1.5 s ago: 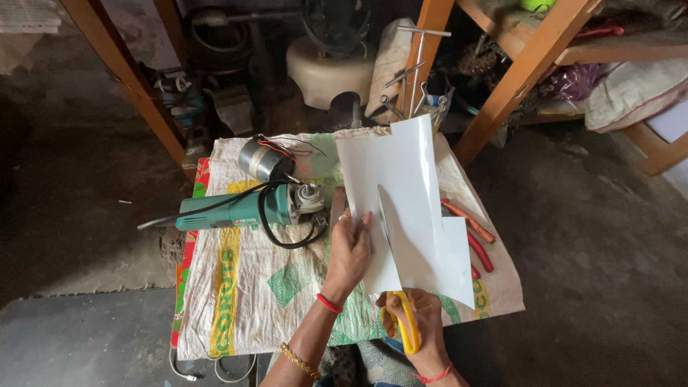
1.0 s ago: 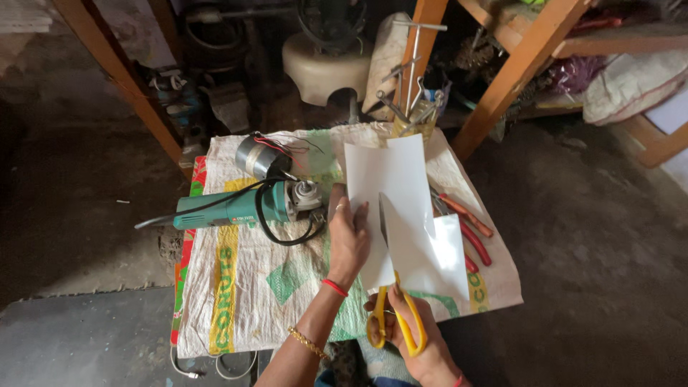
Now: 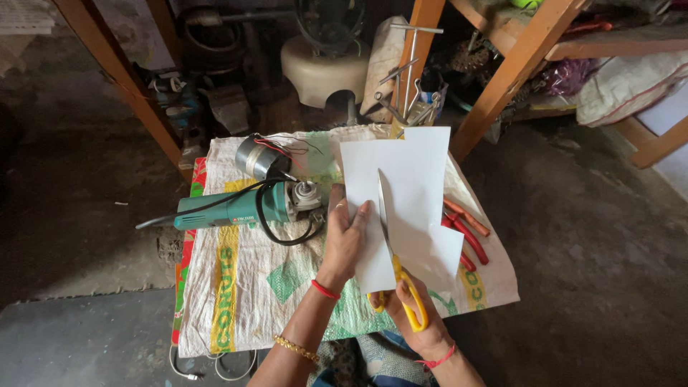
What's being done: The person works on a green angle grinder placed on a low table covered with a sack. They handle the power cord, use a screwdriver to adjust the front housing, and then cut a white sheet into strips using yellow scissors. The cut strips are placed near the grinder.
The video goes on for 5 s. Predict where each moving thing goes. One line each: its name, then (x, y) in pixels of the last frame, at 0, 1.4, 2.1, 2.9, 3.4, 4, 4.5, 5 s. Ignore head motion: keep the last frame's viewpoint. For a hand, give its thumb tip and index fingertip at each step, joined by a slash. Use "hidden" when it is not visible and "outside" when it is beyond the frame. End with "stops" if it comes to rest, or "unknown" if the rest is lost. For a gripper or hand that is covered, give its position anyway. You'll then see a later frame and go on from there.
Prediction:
yellow-handled scissors: (394, 261) (393, 264) (394, 265) (389, 261) (392, 261) (393, 256) (406, 249) (406, 232)
notched white sheet: (404, 210) (404, 208) (410, 223) (409, 232) (406, 232) (413, 235) (426, 235) (432, 234)
left hand: (368, 204)/(371, 208) (361, 199)/(366, 201) (372, 203)/(371, 196) (370, 201)/(371, 194) (367, 196)/(368, 207) (372, 201)/(360, 196) (386, 208)/(389, 218) (390, 200)/(381, 211)
right hand: (404, 282)/(375, 273) (391, 286)/(387, 292) (395, 285)/(375, 285) (389, 279)/(383, 286) (387, 278)/(396, 298) (392, 273)/(391, 284) (401, 262)/(398, 277) (400, 242)/(401, 257)

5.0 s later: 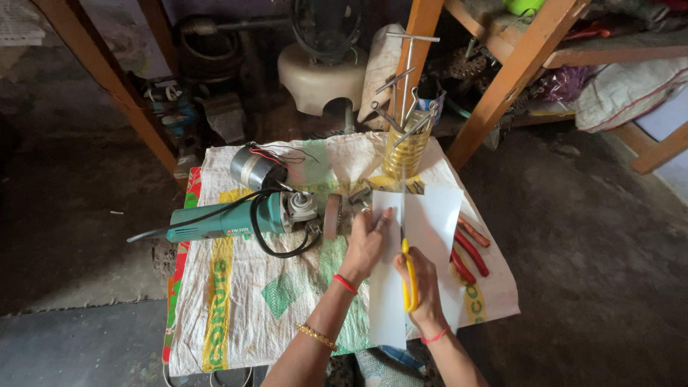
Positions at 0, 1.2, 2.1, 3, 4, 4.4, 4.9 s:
yellow-handled scissors: (405, 243) (375, 215) (354, 228) (354, 228) (354, 228) (359, 233) (362, 218)
notched white sheet: (432, 245) (380, 285) (400, 303) (415, 199) (419, 205) stops
long white strip: (387, 271) (317, 293) (312, 304) (311, 301) (349, 253) (339, 245) (319, 224)
left hand: (388, 210)/(380, 222) (334, 269)/(350, 267) (333, 260)/(348, 256) (327, 262)/(347, 257) (330, 260)/(347, 256) (316, 258)/(340, 257) (342, 235)/(342, 229)
right hand: (399, 255)/(400, 270) (375, 225)/(381, 225) (386, 277)/(403, 248) (375, 181)/(382, 166) (401, 218)/(394, 225) (363, 243)/(366, 227) (349, 246)/(357, 230)

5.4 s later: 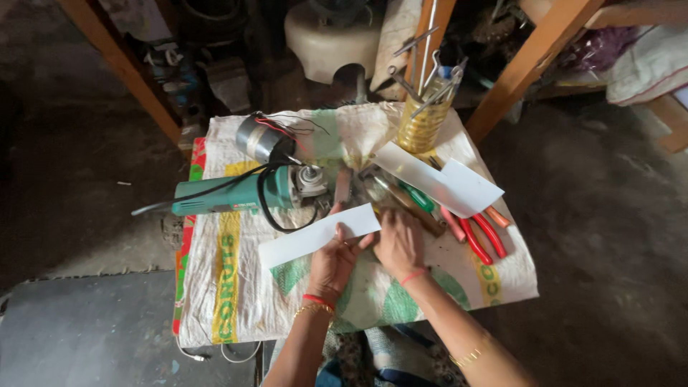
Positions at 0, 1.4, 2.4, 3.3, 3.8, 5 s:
yellow-handled scissors: (377, 210) (400, 262) (400, 263) (402, 263) (402, 266) (407, 272)
left hand: (339, 228)/(341, 207) (341, 225)/(351, 206) (347, 229)/(357, 212) (350, 230)/(360, 217) (354, 231)/(359, 211) (351, 230)/(361, 219)
right hand: (377, 236)/(386, 217) (408, 285)/(396, 284) (399, 283)/(393, 276) (401, 284)/(396, 278) (400, 285)/(395, 279) (393, 292)/(399, 286)

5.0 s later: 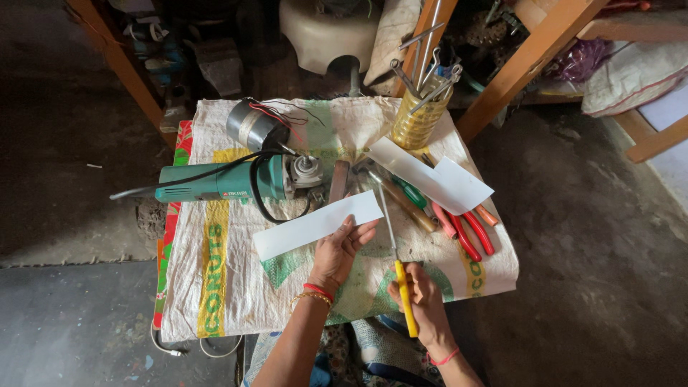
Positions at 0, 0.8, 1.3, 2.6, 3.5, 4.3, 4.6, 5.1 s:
yellow-handled scissors: (399, 263) (394, 259) (395, 261) (383, 265) stops
left hand: (347, 220)/(356, 210) (352, 221)/(357, 202) (354, 222)/(358, 201) (363, 230)/(357, 219) (370, 233)/(368, 228) stops
right hand: (387, 283)/(393, 277) (382, 282)/(393, 275) (385, 283)/(396, 281) (368, 294)/(397, 265) (372, 290)/(391, 274) (374, 289)/(388, 281) (378, 286)/(389, 280) (379, 283)/(386, 276)

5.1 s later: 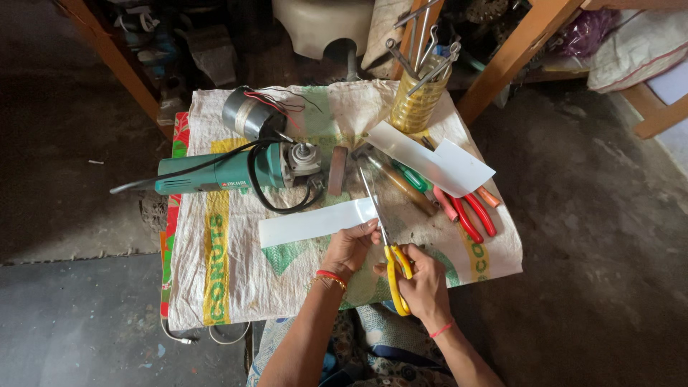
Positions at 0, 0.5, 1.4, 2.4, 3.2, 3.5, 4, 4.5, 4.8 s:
yellow-handled scissors: (388, 246) (390, 244) (389, 241) (387, 201) (395, 198) (394, 197) (399, 209) (422, 225) (417, 226)
long white strip: (319, 223) (321, 221) (323, 221) (319, 226) (312, 245) (329, 235) (344, 254) (341, 256) (338, 259)
left hand: (373, 221)/(372, 213) (376, 224)/(376, 219) (379, 226)/(379, 220) (356, 206)/(372, 207) (368, 239)/(354, 214) (361, 215)/(349, 207) (372, 215)/(366, 210) (362, 216)/(362, 208) (355, 216)/(356, 207)
right hand: (382, 268)/(389, 260) (383, 265)/(390, 257) (380, 260)/(387, 255) (396, 226)/(412, 207) (399, 220)/(418, 199) (398, 219)/(419, 200) (405, 226)/(416, 208) (428, 251)/(429, 227) (425, 254)/(426, 226)

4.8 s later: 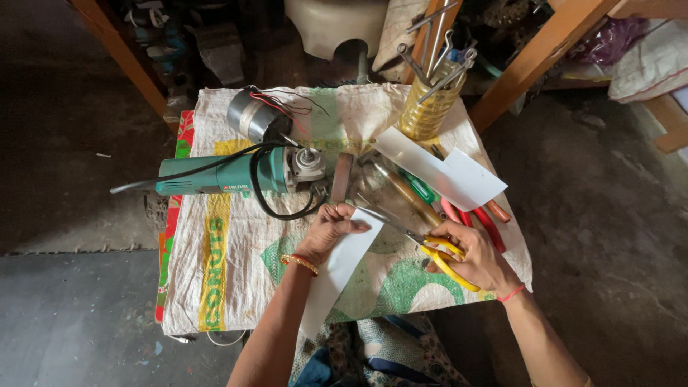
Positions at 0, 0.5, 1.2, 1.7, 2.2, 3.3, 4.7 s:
left hand: (358, 227)/(359, 218) (371, 228)/(373, 228) (363, 226)/(353, 224) (363, 231)/(361, 227) (363, 234)/(364, 225) stops

